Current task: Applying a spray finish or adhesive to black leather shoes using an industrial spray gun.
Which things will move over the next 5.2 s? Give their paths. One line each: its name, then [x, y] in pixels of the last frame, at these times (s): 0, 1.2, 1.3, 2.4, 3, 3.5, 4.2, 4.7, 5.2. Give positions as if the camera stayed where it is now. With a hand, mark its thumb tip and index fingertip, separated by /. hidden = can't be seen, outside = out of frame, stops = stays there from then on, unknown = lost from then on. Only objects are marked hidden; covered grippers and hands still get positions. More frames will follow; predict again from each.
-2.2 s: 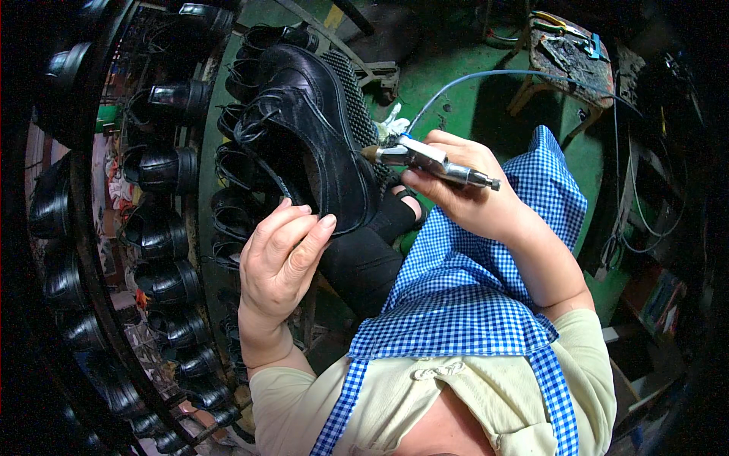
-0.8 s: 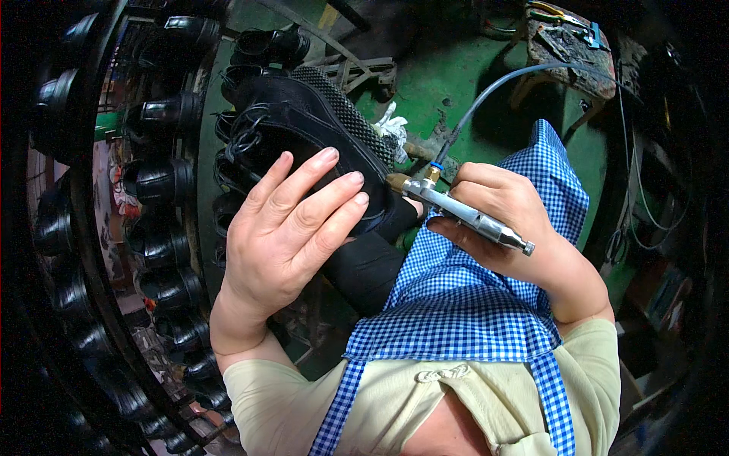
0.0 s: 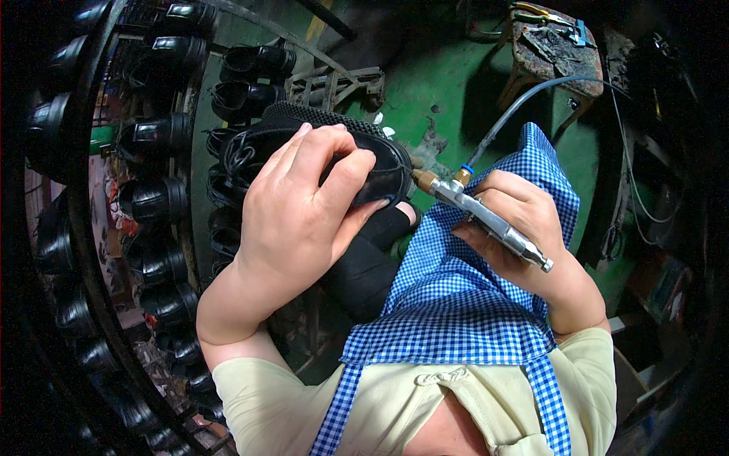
silver spray gun with blue hose: [481, 215] [418, 68] [416, 68] [403, 122] [427, 190] [465, 238] [497, 193] [483, 122] [446, 80]
black leather lace-up shoe: [313, 165] [308, 150] [305, 150] [308, 141] [305, 150] [314, 155] [313, 128] [302, 112] [288, 118]
swivel shoe stand with studded rubber top: [325, 128] [348, 117] [346, 117] [345, 112] [331, 108] [320, 104] [344, 140] [360, 165] [353, 144]
left hand: [367, 204]/[372, 157] [331, 29]/[303, 17] [327, 29]/[300, 17] [290, 265]/[305, 245] [313, 268]/[337, 249] [340, 253]/[363, 217] [393, 171]/[381, 117] [387, 96]/[358, 56] [373, 53]/[334, 44]
right hand: [454, 235]/[471, 220] [388, 82]/[404, 81] [384, 83]/[402, 83] [378, 139]/[378, 128] [404, 209]/[412, 196] [445, 257]/[462, 241] [469, 206]/[485, 198] [448, 136]/[462, 127] [411, 90]/[425, 84]

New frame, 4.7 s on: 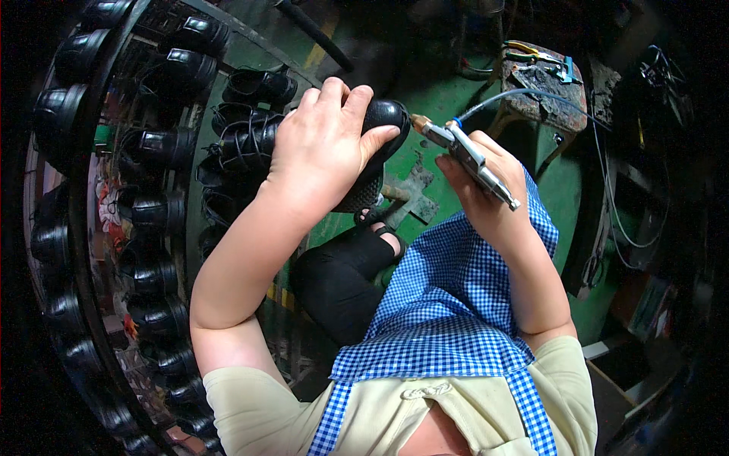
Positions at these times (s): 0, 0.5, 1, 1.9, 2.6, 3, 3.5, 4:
silver spray gun with blue hose: [467, 157] [437, 119] [402, 125] [369, 170] [355, 218] [353, 246] [361, 262] [431, 183]
black leather lace-up shoe: [308, 139] [291, 143] [301, 147] [285, 180] [283, 180] [287, 183] [289, 182] [265, 188]
swivel shoe stand with studded rubber top: [355, 192] [348, 173] [330, 174] [329, 167] [330, 166] [335, 162] [336, 159] [310, 187]
left hand: [384, 131]/[362, 92] [374, 91]/[340, 79] [346, 67]/[310, 63] [304, 74]/[271, 83] [292, 74]/[261, 88] [294, 73]/[270, 100] [294, 72]/[276, 94] [232, 103]/[232, 90]
right hand: [436, 169]/[448, 162] [405, 127]/[417, 122] [376, 133]/[390, 133] [350, 177]/[364, 176] [340, 229]/[362, 222] [340, 253]/[362, 248] [356, 267]/[364, 255] [417, 198]/[422, 188]

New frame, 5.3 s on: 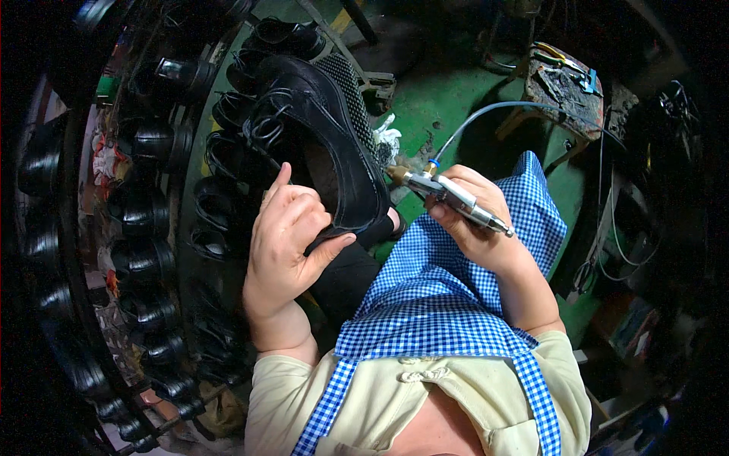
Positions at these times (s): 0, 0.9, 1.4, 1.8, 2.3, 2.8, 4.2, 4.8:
silver spray gun with blue hose: [450, 197] [441, 158] [404, 171] [437, 185] [435, 203] [433, 204] [473, 146] [496, 96]
black leather lace-up shoe: [319, 142] [313, 141] [313, 140] [311, 141] [312, 141] [313, 141] [289, 143] [255, 295]
swivel shoe stand with studded rubber top: [349, 108] [351, 107] [351, 109] [354, 108] [354, 109] [353, 108] [328, 147] [328, 147]
left hand: [351, 238]/[325, 227] [344, 244]/[319, 225] [339, 234]/[313, 221] [335, 231]/[311, 223] [340, 234]/[314, 227] [339, 235]/[313, 230] [282, 170]/[302, 177] [247, 318]/[253, 307]
right hand: [427, 217]/[430, 202] [420, 169]/[431, 156] [403, 181]/[411, 170] [425, 195]/[431, 181] [410, 220]/[420, 206] [406, 222]/[417, 207] [468, 171]/[462, 145] [490, 111]/[468, 111]

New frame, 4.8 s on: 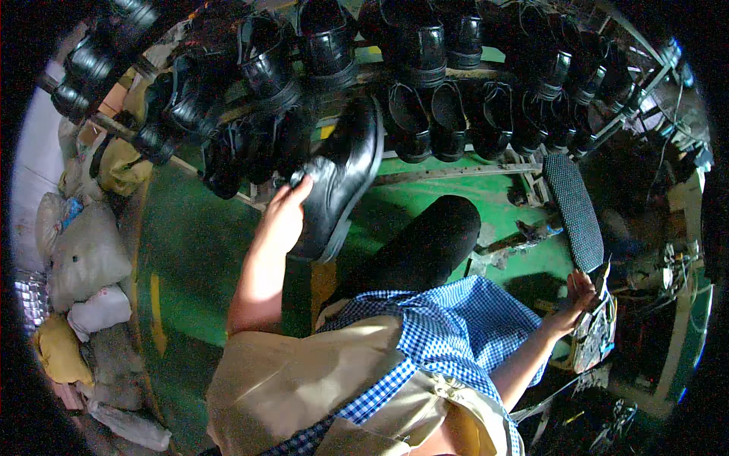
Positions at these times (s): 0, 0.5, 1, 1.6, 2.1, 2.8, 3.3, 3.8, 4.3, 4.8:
silver spray gun with blue hose: [599, 292] [599, 292] [597, 292] [597, 290] [578, 282] [543, 271] [568, 289] [588, 309] [561, 314] [558, 306]
black leather lace-up shoe: [338, 177] [335, 131] [324, 137] [324, 137] hidden hidden hidden hidden hidden hidden
black leather lace-up shoe: [408, 120] [408, 120] [398, 121] [389, 159] [548, 274] [608, 238] [608, 236] [607, 233] [601, 236] [600, 236]
swivel shoe stand with studded rubber top: [573, 212] [573, 212] [573, 212] [573, 212] [569, 220] [595, 234] [589, 231] [584, 225] [577, 214] [577, 211]
left hand: [309, 184]/[319, 180] [331, 98]/[331, 95] [414, 149]/[399, 132] [413, 183]/[403, 175] [476, 301]/[483, 243] [509, 275]/[532, 257] [486, 265]/[542, 280] [483, 268]/[526, 294] [485, 260]/[531, 284] [490, 256]/[529, 279]
right hand: [590, 293]/[579, 276] [593, 292]/[585, 270] [594, 284]/[587, 275] [590, 282]/[589, 271] [563, 272]/[581, 256] [535, 266]/[542, 268] [562, 281]/[558, 287] [582, 307]/[579, 301] [553, 311]/[551, 311] [551, 300]/[552, 305]

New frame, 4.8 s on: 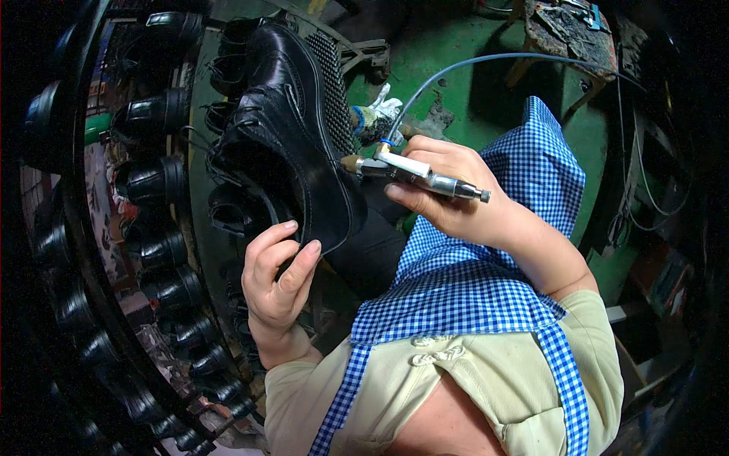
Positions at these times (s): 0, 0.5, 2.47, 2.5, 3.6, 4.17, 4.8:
silver spray gun with blue hose: [413, 174] [406, 188] [509, 176] [509, 169] [403, 63] [398, 109] [413, 128]
black leather lace-up shoe: [290, 137] [288, 138] [331, 116] [330, 112] [307, 112] [295, 108] [307, 113]
swivel shoe stand with studded rubber top: [328, 97] [325, 97] hidden hidden [364, 84] [349, 70] [351, 63]
left hand: [316, 253]/[323, 245] [316, 250]/[325, 242] [415, 132]/[395, 77] [420, 117]/[395, 64] outside/[289, 8] [200, 68]/[218, 52] [285, 227]/[283, 208]
right hand: [389, 195]/[408, 185] [379, 205]/[402, 194] [482, 194]/[502, 185] [483, 183]/[504, 175] [374, 69]/[402, 69] [372, 125]/[394, 117] [389, 142]/[411, 131]

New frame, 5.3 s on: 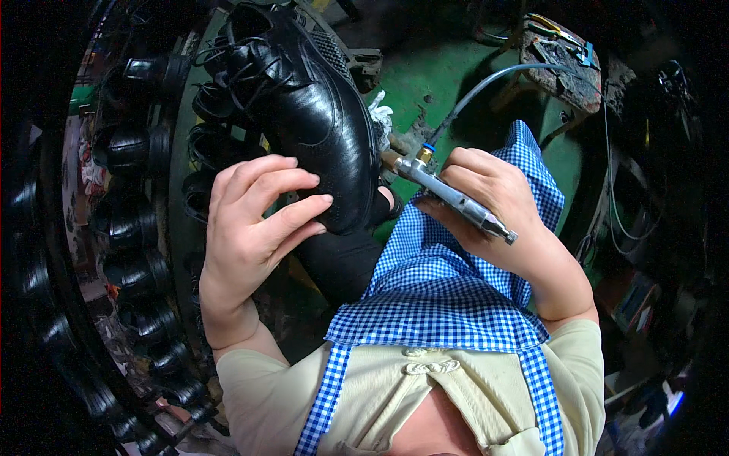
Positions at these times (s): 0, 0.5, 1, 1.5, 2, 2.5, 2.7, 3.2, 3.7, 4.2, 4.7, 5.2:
silver spray gun with blue hose: [448, 194] [486, 216] [507, 184] [507, 130] [454, 67] [409, 80] [397, 96] [387, 131] [381, 181] [391, 201] [458, 135] [487, 97]
black leather lace-up shoe: [308, 116] [315, 120] [314, 108] [306, 96] [314, 109] [290, 129] [292, 126] [295, 129] [293, 130] [297, 128] [279, 123] [239, 187]
swivel shoe stand with studded rubber top: [328, 59] [306, 59] [316, 93] [324, 120] [330, 143] [333, 139] [337, 135] [343, 121] [343, 119] [345, 115] [335, 111] [335, 111]
left hand: [312, 228]/[322, 198] [376, 205]/[382, 140] [414, 148]/[412, 84] [427, 82]/[404, 46] [397, 20]/[355, 7] [359, 14]/[318, 4] [346, 8]/[302, 9] [327, 6]/[288, 19] [322, 10]/[285, 47] [323, 11]/[289, 48] [220, 139]/[222, 140] [258, 243]/[232, 234]
right hand: [426, 210]/[451, 199] [464, 232]/[485, 219] [481, 194]/[503, 187] [477, 139]/[500, 141] [422, 71]/[443, 79] [381, 80]/[408, 85] [371, 99]/[398, 105] [363, 142]/[390, 139] [357, 193]/[388, 185] [372, 213]/[392, 199] [445, 149]/[450, 135] [469, 106]/[466, 96]

